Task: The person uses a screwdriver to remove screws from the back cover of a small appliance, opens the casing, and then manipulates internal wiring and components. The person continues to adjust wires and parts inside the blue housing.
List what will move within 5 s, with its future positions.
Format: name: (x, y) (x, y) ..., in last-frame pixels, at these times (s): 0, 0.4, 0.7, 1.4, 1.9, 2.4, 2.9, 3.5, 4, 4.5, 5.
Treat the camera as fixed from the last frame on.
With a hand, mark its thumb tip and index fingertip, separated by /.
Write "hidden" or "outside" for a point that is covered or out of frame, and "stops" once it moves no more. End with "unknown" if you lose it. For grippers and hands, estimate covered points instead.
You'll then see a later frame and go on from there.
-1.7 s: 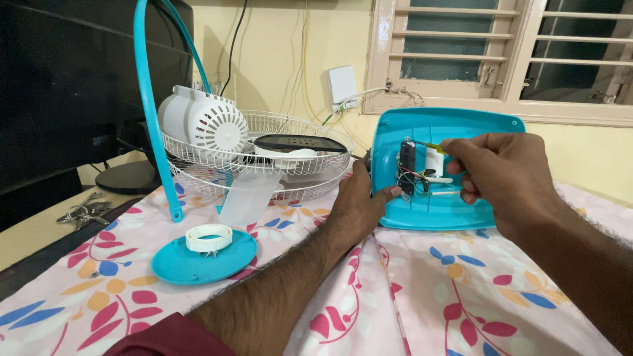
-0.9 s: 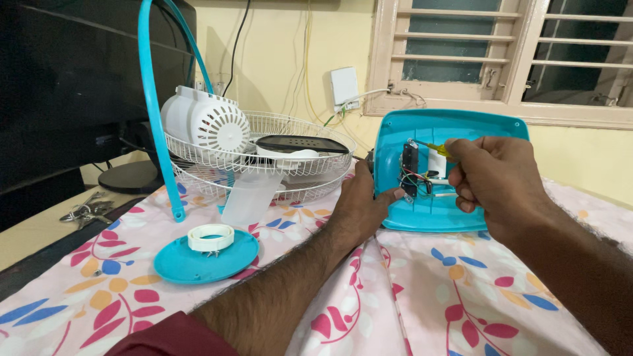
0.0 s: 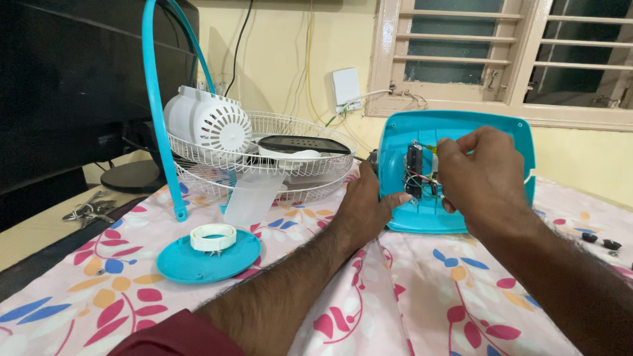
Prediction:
yellow-handled screwdriver: (435, 149) (458, 136) (446, 137) (436, 142) (446, 136) (446, 138) (432, 145) (435, 148) (457, 143) (447, 163) (449, 162)
right hand: (442, 143)/(451, 158) (440, 132)/(453, 137) (426, 138)/(445, 133) (444, 136)/(459, 142) (433, 146)/(442, 131) (431, 143)/(448, 115) (432, 142)/(451, 121) (442, 151)/(453, 153) (463, 150)/(467, 157) (458, 166)/(459, 177) (459, 162)/(457, 173)

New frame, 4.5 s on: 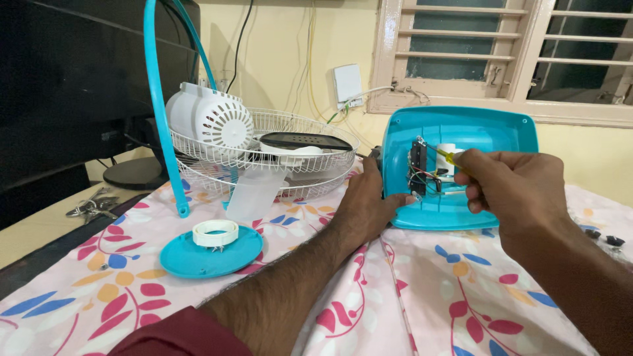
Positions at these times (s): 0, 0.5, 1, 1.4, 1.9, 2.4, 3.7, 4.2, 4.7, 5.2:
yellow-handled screwdriver: (450, 158) (452, 158) (439, 141) (454, 124) (440, 132) (441, 136) (451, 164) (451, 156) (440, 147) (442, 140)
left hand: (411, 201)/(378, 162) (411, 201)/(379, 166) (407, 204)/(384, 162) (407, 204)/(382, 160) (410, 205)/(382, 166) (410, 204)/(381, 166) (405, 144)/(441, 98) (406, 164)/(354, 128) (407, 194)/(380, 152) (402, 193)/(377, 144)
right hand: (461, 162)/(463, 173) (462, 158)/(461, 169) (448, 144)/(459, 157) (434, 129)/(448, 121) (440, 120)/(456, 126) (444, 123)/(469, 125) (465, 160)/(435, 159) (455, 156)/(450, 162) (443, 154)/(449, 156) (447, 147)/(458, 143)

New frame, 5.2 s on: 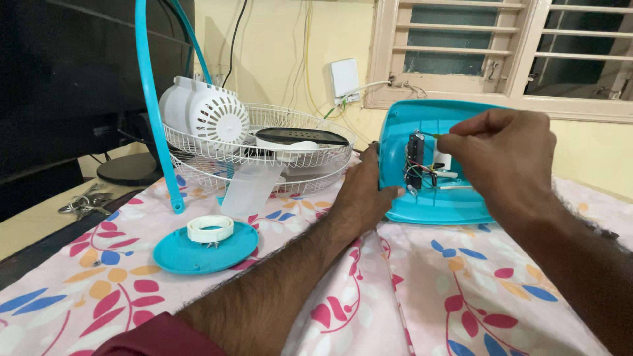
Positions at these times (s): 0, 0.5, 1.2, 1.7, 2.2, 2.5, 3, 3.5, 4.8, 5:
yellow-handled screwdriver: (439, 136) (457, 129) (437, 139) (436, 132) (427, 134) (430, 133) (431, 133) (429, 130) (420, 133) (418, 134)
right hand: (444, 144)/(455, 140) (439, 119)/(455, 136) (440, 145)/(455, 129) (414, 133)/(432, 145) (413, 135)/(424, 131) (415, 134)/(428, 140) (416, 135)/(428, 144) (414, 134)/(429, 136) (412, 141)/(421, 130) (411, 142)/(416, 127)

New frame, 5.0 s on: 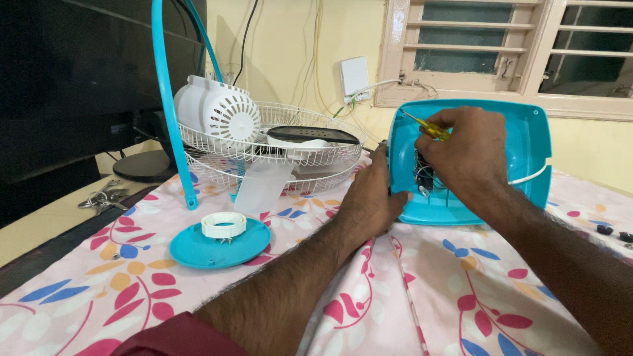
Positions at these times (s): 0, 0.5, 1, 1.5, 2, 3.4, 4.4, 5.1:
yellow-handled screwdriver: (430, 130) (437, 126) (432, 125) (519, 126) hidden (482, 113) (523, 143) (502, 157)
left hand: (407, 197)/(383, 143) (406, 196)/(381, 144) (407, 196)/(382, 143) (407, 196)/(381, 141) (408, 198)/(381, 142) (407, 196)/(383, 145) (413, 195)/(410, 151) (418, 205)/(401, 154)
right hand: (423, 138)/(428, 123) (423, 126)/(434, 119) (425, 133)/(432, 124) (495, 139)/(505, 125) (574, 226)/(577, 226) (475, 101)/(461, 110) (489, 149)/(499, 148) (510, 163)/(517, 165)

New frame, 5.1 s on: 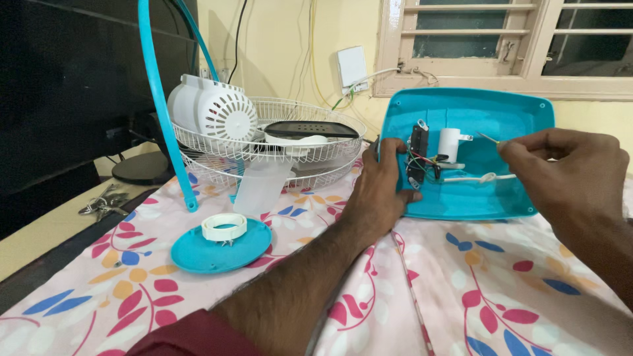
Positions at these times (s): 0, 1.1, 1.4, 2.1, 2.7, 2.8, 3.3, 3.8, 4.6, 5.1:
yellow-handled screwdriver: (504, 146) (495, 140) (482, 137) (475, 137) (494, 136) (496, 140) (484, 140) (490, 137) (498, 140) (503, 140)
left hand: (419, 198)/(401, 147) (417, 195)/(402, 157) (416, 196)/(404, 157) (415, 195)/(402, 156) (414, 196)/(401, 158) (413, 197)/(401, 159) (414, 200)/(399, 159) (416, 198)/(401, 158) (416, 197)/(397, 161) (412, 197)/(395, 164)
right hand: (512, 152)/(520, 155) (502, 142)/(520, 159) (491, 137)/(515, 144) (500, 157)/(504, 151) (506, 138)/(516, 135) (510, 136)/(521, 142) (489, 139)/(502, 140) (504, 163)/(496, 162) (503, 134)/(519, 158) (496, 149)/(504, 135)

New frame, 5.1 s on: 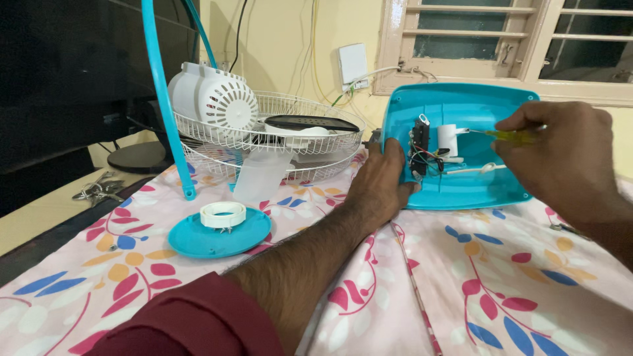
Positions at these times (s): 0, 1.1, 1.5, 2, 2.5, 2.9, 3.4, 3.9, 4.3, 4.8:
yellow-handled screwdriver: (506, 135) (496, 135) (529, 123) (492, 128) (512, 127) (483, 128) (485, 128) (486, 131) (485, 133) (503, 127)
blue fan base housing: (460, 147) (461, 148) (460, 146) (463, 147) (459, 146) (452, 145) (448, 141) (450, 142) stops
left hand: (414, 191)/(398, 157) (415, 191)/(394, 156) (415, 187)/(395, 150) (415, 188)/(397, 157) (414, 186)/(397, 157) (401, 184)/(389, 156) (384, 180)/(385, 153) (383, 181)/(385, 156) (389, 181)/(385, 148) (388, 181)/(384, 143)
right hand: (500, 144)/(508, 131) (513, 159)/(503, 155) (502, 128)/(527, 102) (498, 121)/(509, 132) (490, 120)/(504, 121) (492, 113)/(498, 111) (475, 135)/(485, 123) (482, 116)/(496, 114) (481, 144)/(486, 115) (489, 129)/(494, 125)

